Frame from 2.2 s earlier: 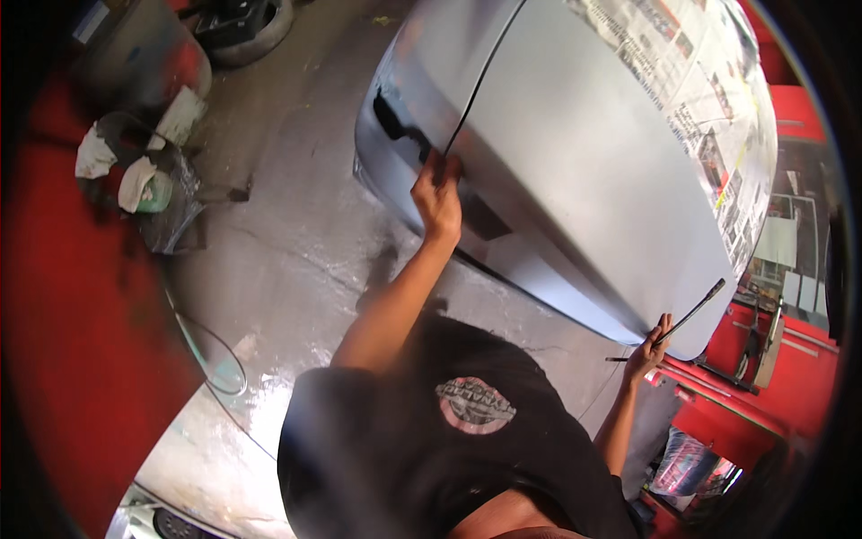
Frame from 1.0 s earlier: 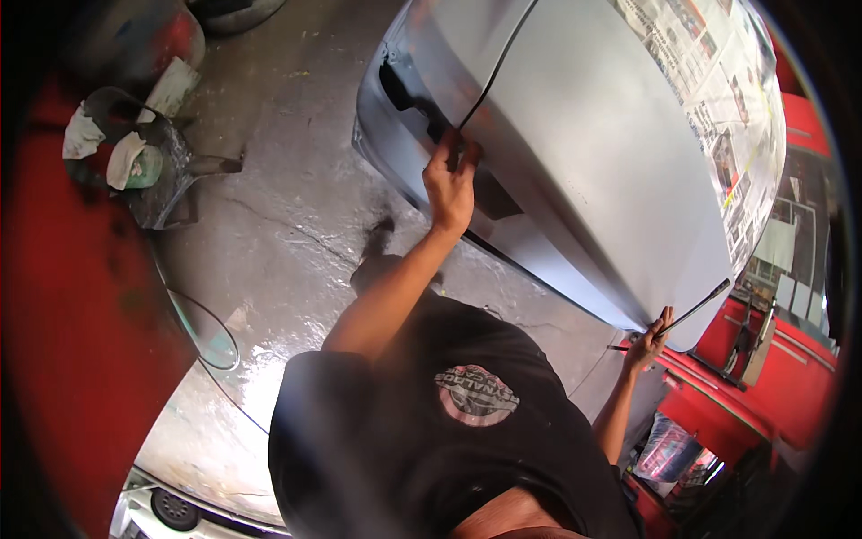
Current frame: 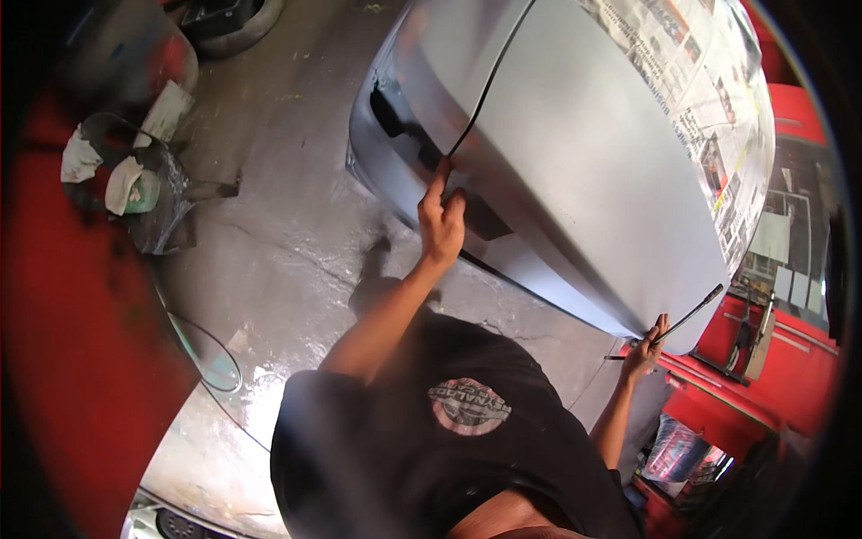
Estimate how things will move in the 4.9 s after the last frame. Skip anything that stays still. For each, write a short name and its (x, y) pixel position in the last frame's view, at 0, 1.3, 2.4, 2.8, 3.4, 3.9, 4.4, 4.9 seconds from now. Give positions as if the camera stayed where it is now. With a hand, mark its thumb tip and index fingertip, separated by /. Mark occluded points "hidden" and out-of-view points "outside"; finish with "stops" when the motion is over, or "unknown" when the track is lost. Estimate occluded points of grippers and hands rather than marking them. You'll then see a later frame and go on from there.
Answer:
T-handle socket wrench: (677, 325) (664, 315) (683, 324) (696, 330) stops
gray primed car trunk lid: (593, 175) (614, 192) (682, 293) (681, 294) (703, 322) (697, 320) (693, 329) (688, 347)
left hand: (455, 193)/(444, 158) (531, 5)/outside (629, 273)/(641, 252) (620, 260)/(634, 240) (698, 306)/(707, 302) (725, 275)/(725, 277) (713, 299)/(711, 303) (692, 331)/(694, 329)
right hand: (656, 329)/(663, 315) (645, 329)/(654, 316) (670, 338)/(680, 331) (685, 337)/(688, 331) stops

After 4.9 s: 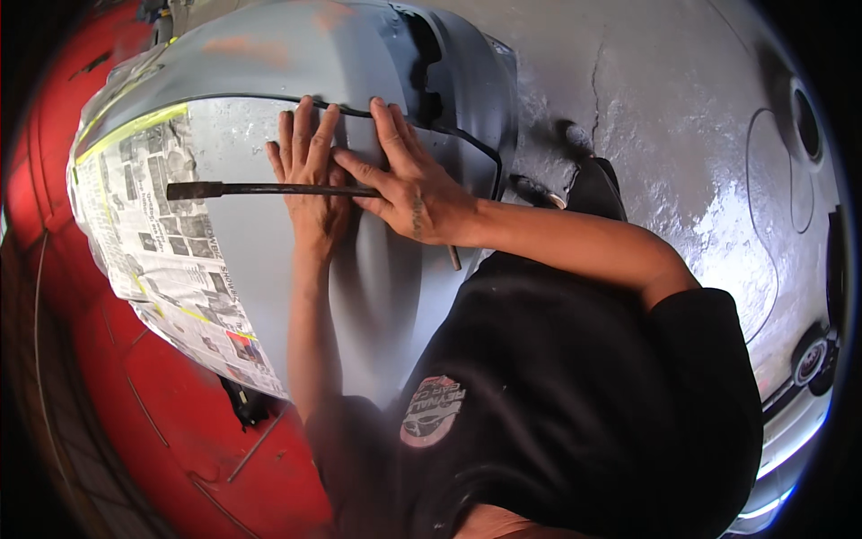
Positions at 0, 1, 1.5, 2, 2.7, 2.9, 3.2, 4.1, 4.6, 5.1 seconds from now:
T-handle socket wrench: (317, 190) (432, 59) (486, 128) (472, 114) (484, 96) (408, 62) (354, 97) outside outside outside
gray primed car trunk lid: (364, 276) (294, 268) (305, 274) (303, 267) (311, 287) (314, 279) (321, 291) (325, 197) (324, 312) (323, 327)
left hand: (341, 155)/(336, 109) (334, 152)/(340, 108) (331, 162)/(339, 114) (332, 155)/(337, 110) (340, 142)/(336, 103) (336, 145)/(334, 104) (334, 150)/(333, 111) (409, 386)/(404, 381) (403, 387)/(396, 388) (399, 392)/(393, 390)
right hand: (360, 202)/(342, 158) (426, 75)/(427, 75) (484, 147)/(471, 139) (477, 146)/(462, 131) (475, 129)/(465, 116) (398, 115)/(398, 88) (353, 133)/(361, 83) outside outside outside

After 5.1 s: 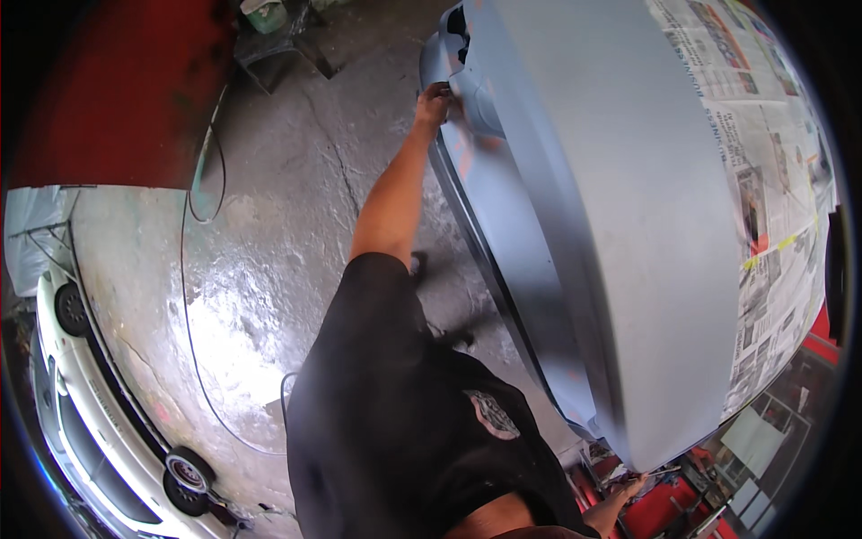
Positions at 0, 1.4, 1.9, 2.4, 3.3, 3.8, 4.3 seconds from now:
T-handle socket wrench: (649, 474) (644, 498) (641, 455) (650, 448) (653, 444) (640, 438) (603, 422)
gray primed car trunk lid: (633, 229) (636, 229) (650, 198) (659, 195) (658, 192) (655, 184) (608, 194)
left hand: (451, 102)/(452, 88) (487, 111)/(471, 104) (504, 121)/(471, 114) (509, 127)/(478, 109) (478, 128)/(478, 110) (495, 113)/(479, 106) (470, 116)/(462, 114)
right hand: (649, 474)/(639, 476) (645, 479)/(637, 477) (652, 445)/(643, 443) (657, 432)/(653, 428) (658, 430)/(655, 423) (651, 428)/(652, 426) (622, 412)/(629, 419)

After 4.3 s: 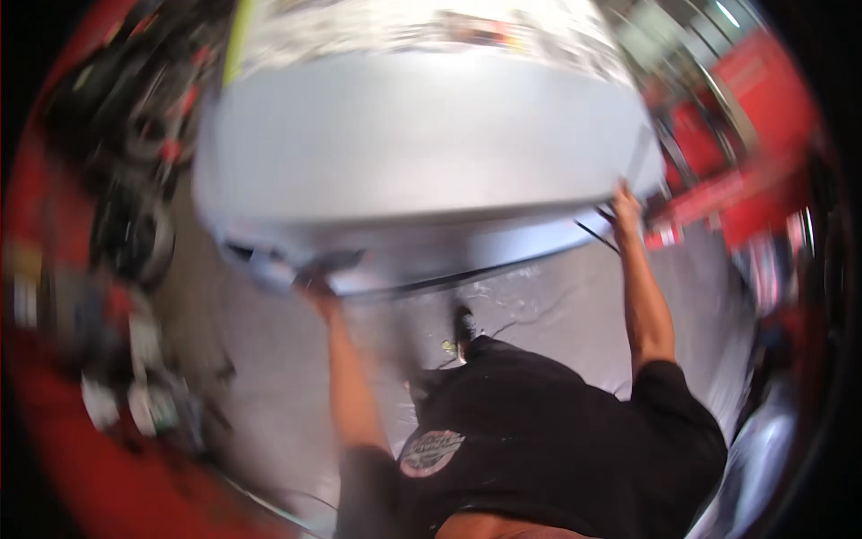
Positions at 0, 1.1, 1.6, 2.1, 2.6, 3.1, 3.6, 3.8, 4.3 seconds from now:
T-handle socket wrench: (625, 209) (604, 201) (604, 204) (606, 204) (607, 206) stops
gray primed car trunk lid: (431, 155) (480, 167) (477, 163) (472, 161) (479, 162) (446, 163) (409, 160) (414, 169) (418, 174)
left hand: (317, 263)/(312, 268) (272, 257)/(272, 266) (270, 262)/(269, 269) (271, 272)/(267, 279) (272, 270)/(265, 278) (286, 268)/(274, 262) (296, 269)/(288, 278) stops
right hand: (622, 190)/(628, 182) (599, 204)/(606, 204) (599, 204)/(605, 204) (597, 205)/(605, 204) (600, 207)/(607, 207) (592, 221)/(602, 212) (611, 202)/(605, 203) stops

